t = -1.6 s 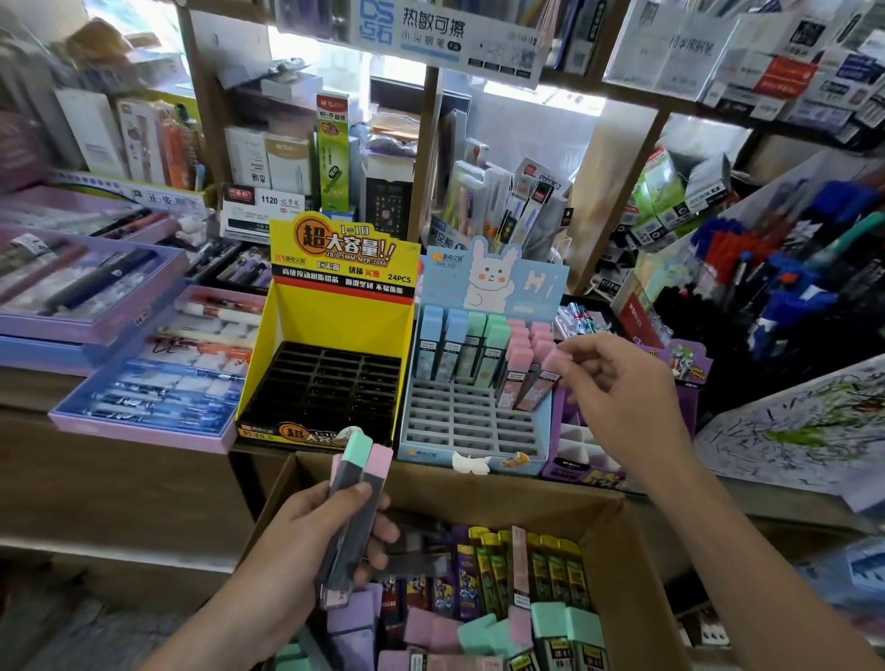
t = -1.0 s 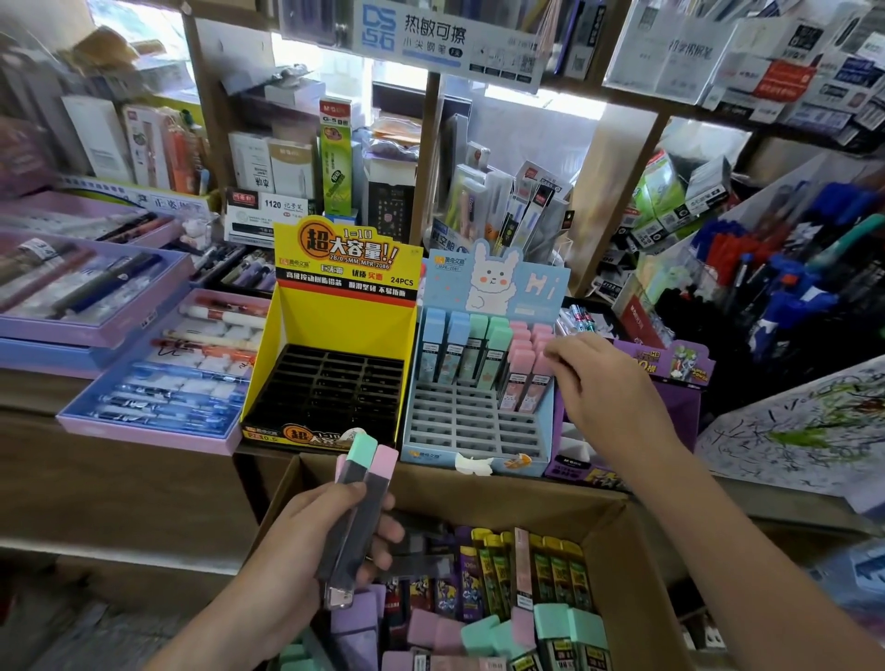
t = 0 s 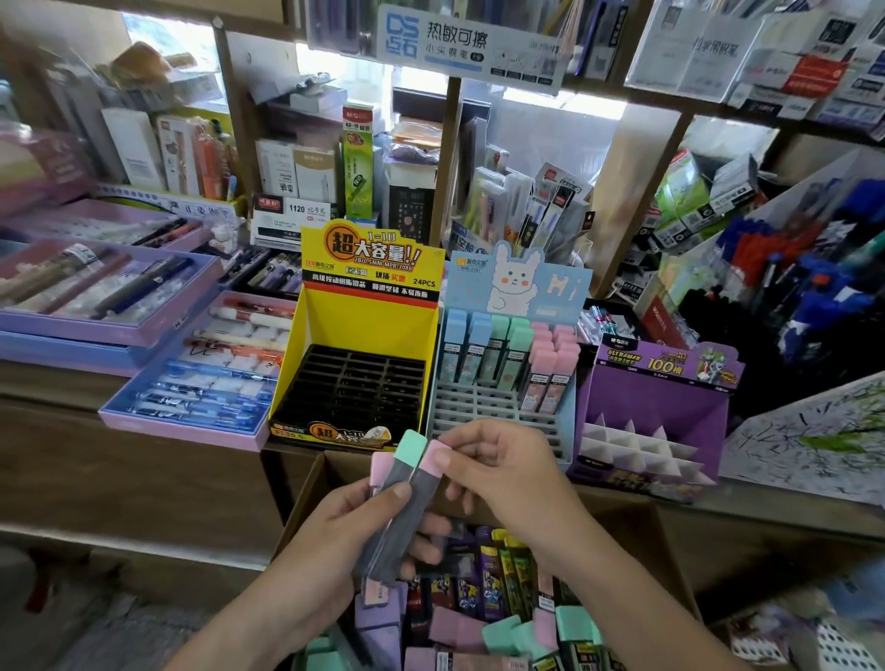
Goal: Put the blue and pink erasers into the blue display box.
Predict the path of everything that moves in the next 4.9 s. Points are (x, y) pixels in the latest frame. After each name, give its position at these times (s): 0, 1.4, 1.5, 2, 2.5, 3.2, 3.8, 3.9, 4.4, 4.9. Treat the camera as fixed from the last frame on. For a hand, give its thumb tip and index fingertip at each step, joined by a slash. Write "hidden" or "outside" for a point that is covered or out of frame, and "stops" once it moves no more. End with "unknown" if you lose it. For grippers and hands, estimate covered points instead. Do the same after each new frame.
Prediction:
pink-capped slim case: (413, 504) (559, 384) (561, 385) (553, 388) (543, 390) stops
green-capped slim case: (391, 495) (381, 501) (380, 503) (383, 502) (389, 499) (424, 492) (451, 459) (474, 413) (504, 350) (496, 355)
pink-capped slim case: (379, 484) (360, 491) (360, 491) (361, 493) (365, 502) (380, 520) (371, 513) stops
left hand: (411, 483)/(437, 490) (403, 477)/(407, 496) (399, 478)/(405, 495) (401, 481)/(407, 499) (395, 487)/(416, 492) (426, 512)/(429, 493) (407, 491)/(416, 481) (401, 488)/(416, 475) (382, 478)/(413, 473) (384, 483)/(415, 471)
right hand: (439, 454)/(439, 450) (590, 358)/(588, 348) (591, 361)/(586, 348) (572, 366)/(565, 351) (562, 370)/(555, 364) (456, 437)/(448, 447) (484, 417)/(477, 402) (511, 383)/(505, 362) (525, 328)/(520, 320) (511, 334)/(507, 327)

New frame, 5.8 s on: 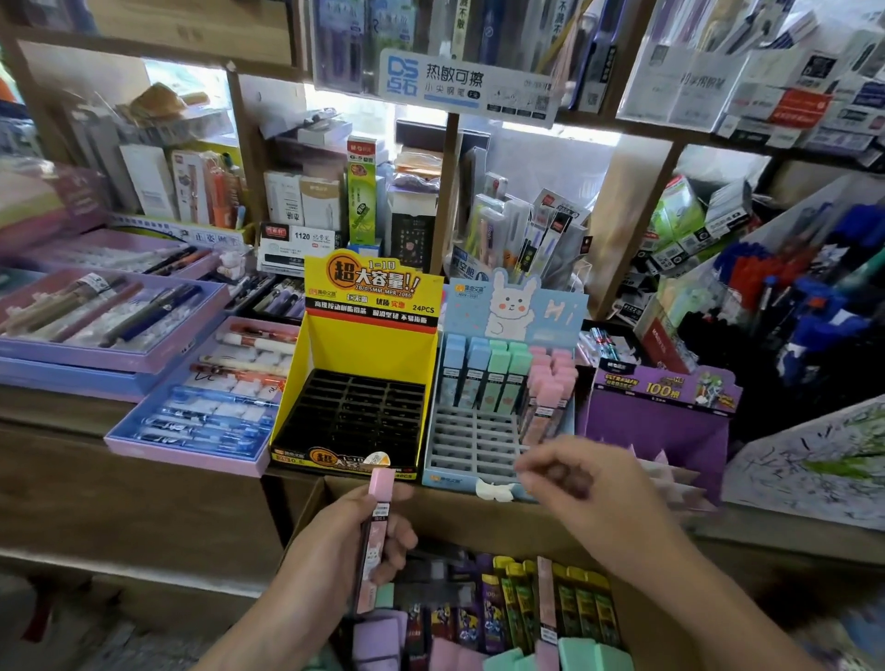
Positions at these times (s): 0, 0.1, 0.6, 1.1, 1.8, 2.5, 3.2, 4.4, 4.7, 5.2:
pink-capped slim case: (372, 538) (372, 536) (455, 476) (557, 418) (557, 414) (563, 417) stops
pink-capped slim case: (546, 613) (546, 613) (546, 613) (546, 613) (546, 613) (546, 613) (549, 618) outside outside outside
left hand: (374, 495)/(412, 499) (383, 492)/(413, 499) (474, 436)/(496, 428) (563, 413)/(576, 405) (560, 402)/(555, 406) (575, 405)/(577, 386) (477, 533)/(493, 506) outside outside outside
right hand: (523, 484)/(511, 476) (529, 541)/(512, 524) (556, 611)/(559, 614) (557, 604)/(569, 618) (556, 613)/(566, 619) (558, 613)/(567, 613) (550, 574)/(576, 614) outside outside outside

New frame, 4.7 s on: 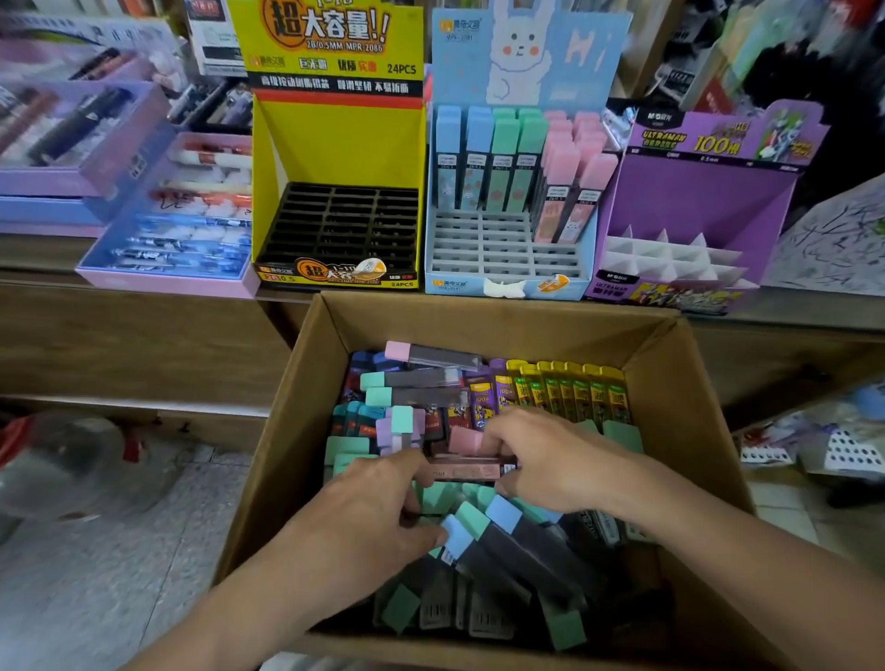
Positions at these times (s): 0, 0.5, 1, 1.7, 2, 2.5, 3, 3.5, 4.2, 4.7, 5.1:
pink-capped slim case: (473, 469) (553, 498) (534, 480) (502, 451) (493, 428) (480, 387) (474, 377) (525, 359) (592, 256) (613, 175) (602, 182)
pink-capped slim case: hidden (554, 476) (540, 504) (481, 421) (477, 405) (462, 375) (455, 367) (432, 383) (413, 335) (418, 342) (416, 342)
blue-capped slim case: (487, 567) (487, 562) (472, 553) (464, 480) (452, 447) (439, 423) (434, 413) (412, 402) (387, 343) (394, 351) (392, 352)
blue-capped slim case: hidden hidden hidden hidden (464, 426) (441, 416) (416, 405) hidden hidden hidden hidden
green-capped slim case: hidden (435, 542) (437, 531) (442, 466) (429, 437) (411, 405) (402, 394) (380, 385) (362, 321) (366, 332) (364, 333)
left hand: (453, 526)/(442, 482) (471, 535)/(442, 498) (470, 531)/(451, 504) (448, 420)/(459, 421) (445, 384)/(458, 376) (457, 370)/(468, 357) (446, 361)/(465, 345) (426, 360)/(436, 342) (412, 313)/(415, 295) (415, 322)/(420, 302) (413, 322)/(420, 302)
right hand: (495, 478)/(490, 458) (561, 517)/(571, 501) (522, 556)/(539, 504) (467, 450)/(447, 438) (447, 449)/(437, 416) (438, 411)/(419, 371) (438, 411)/(413, 346) (482, 389)/(475, 336) (581, 278)/(596, 254) (640, 182)/(628, 171) (634, 181)/(619, 156)

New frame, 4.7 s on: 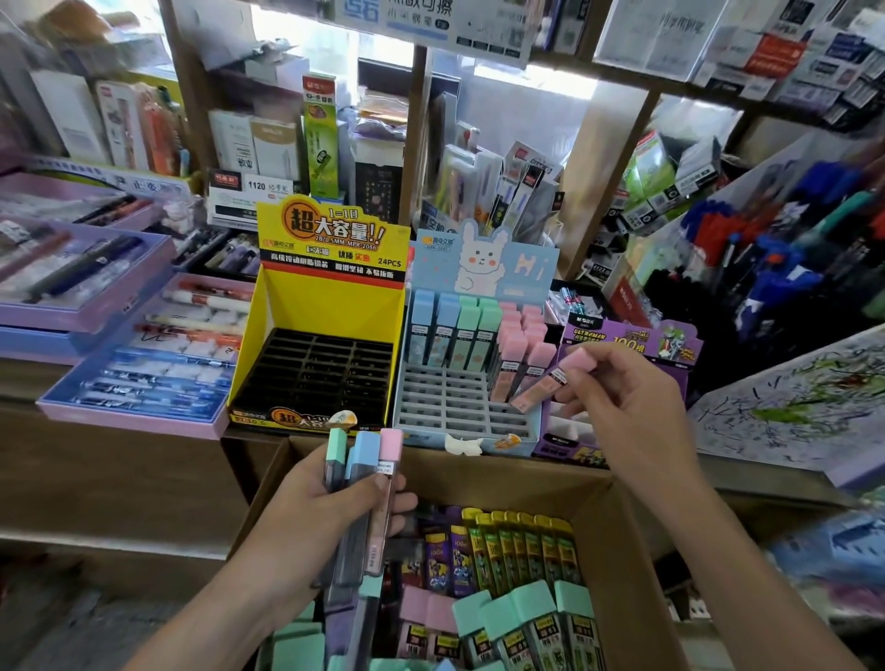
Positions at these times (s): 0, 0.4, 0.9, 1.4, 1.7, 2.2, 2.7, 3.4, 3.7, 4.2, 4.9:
pink-capped slim case: (553, 379) (545, 380) (534, 383) (522, 379) stops
pink-capped slim case: (383, 501) (381, 502) (382, 500) (392, 504) (399, 509) (465, 443) (524, 369) (508, 383) (506, 381) (487, 377) (487, 377)
blue-capped slim case: (358, 508) (356, 509) (357, 509) (365, 510) (371, 515) (359, 504) (347, 502) (345, 507) (349, 508) (362, 513) (397, 471)
blue-capped slim case: hidden hidden hidden hidden hidden (348, 491) (339, 504) (346, 499) (349, 497) (355, 494) (340, 513)
green-capped slim case: (333, 487) (331, 488) (332, 488) (338, 489) (346, 491) (331, 491) (325, 490) (326, 494) (328, 496) (336, 494) (315, 489)
left hand: (382, 478)/(387, 457) (380, 479)/(387, 457) (381, 476)/(389, 457) (393, 481)/(397, 458) (403, 481)/(414, 458) (382, 475)/(387, 455) (373, 458)/(383, 461) (363, 443)/(384, 458) (366, 445)/(388, 461) (384, 463)/(399, 463) (356, 449)/(374, 451)
right hand: (575, 371)/(565, 363) (570, 368)/(557, 348) (559, 366)/(547, 353) (468, 431)/(462, 418) (417, 448)/(420, 432) (489, 410)/(484, 392) (550, 347)/(551, 335) (528, 359)/(522, 348) (523, 356)/(517, 342) (427, 419)/(422, 424) (437, 408)/(428, 403)

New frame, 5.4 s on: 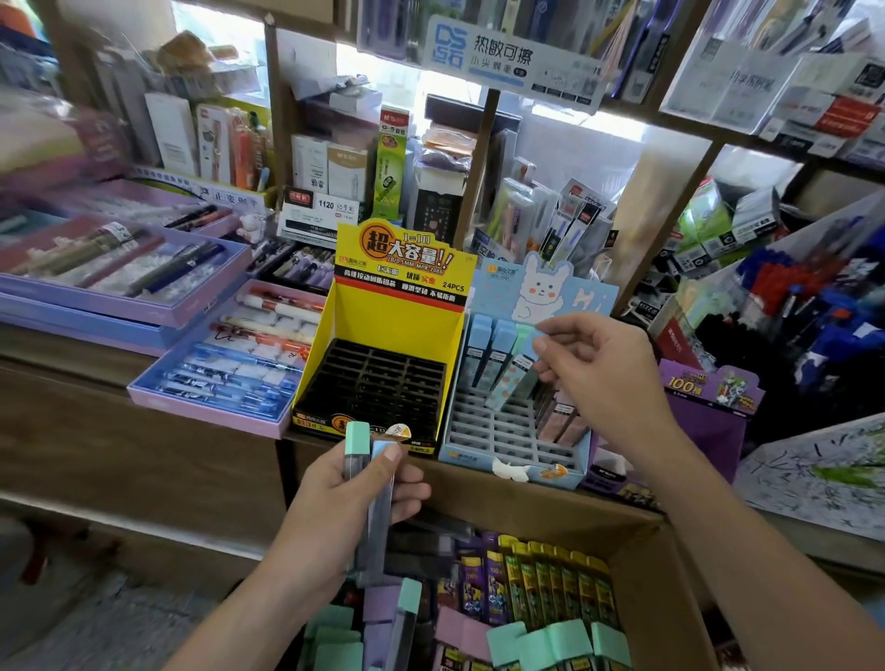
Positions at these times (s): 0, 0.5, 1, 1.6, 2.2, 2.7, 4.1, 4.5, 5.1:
blue-capped slim case: (516, 371) (501, 363) (479, 365) stops
blue-capped slim case: (376, 512) (378, 515) (380, 518) (388, 514) (397, 518) (473, 434) (494, 367) stops
green-capped slim case: (354, 488) (356, 488) (358, 489) (368, 489) (382, 488) (373, 489) (375, 498) (378, 496) (454, 455)
left hand: (392, 446)/(408, 454) (392, 449)/(405, 455) (398, 451)/(408, 458) (418, 468)/(414, 455) (436, 478)/(433, 450) (404, 456)/(418, 464) (393, 451)/(421, 458) (389, 441)/(426, 446) (467, 417)/(478, 429)
right hand: (539, 343)/(537, 332) (516, 340)/(510, 333) (493, 342)/(488, 336) (443, 391)/(445, 399) (407, 452)/(422, 462) (505, 399)/(496, 384) (515, 344)/(502, 341) (542, 373)/(535, 360) (546, 578)/(545, 569)

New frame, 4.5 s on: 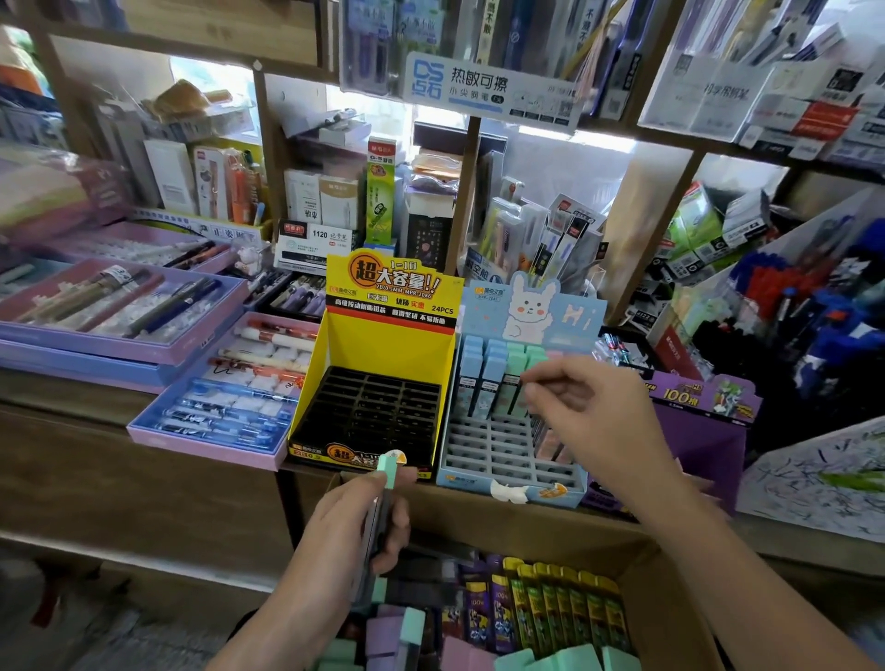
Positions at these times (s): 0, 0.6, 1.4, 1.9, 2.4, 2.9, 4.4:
green-capped slim case: (375, 526) (447, 480) (521, 384) (529, 390) stops
green-capped slim case: (408, 641) (408, 641) (408, 641) (408, 641) (408, 641) (408, 641) outside
left hand: (383, 469)/(420, 472) (458, 442)/(470, 452) (530, 373)/(528, 368) (531, 376)/(533, 360) (531, 382)/(531, 361) (477, 526)/(478, 512) outside
right hand: (532, 393)/(523, 380) (552, 603)/(550, 593) (551, 609)/(549, 590) (554, 607)/(549, 583) (555, 606)/(549, 586) (540, 610)/(528, 590) outside

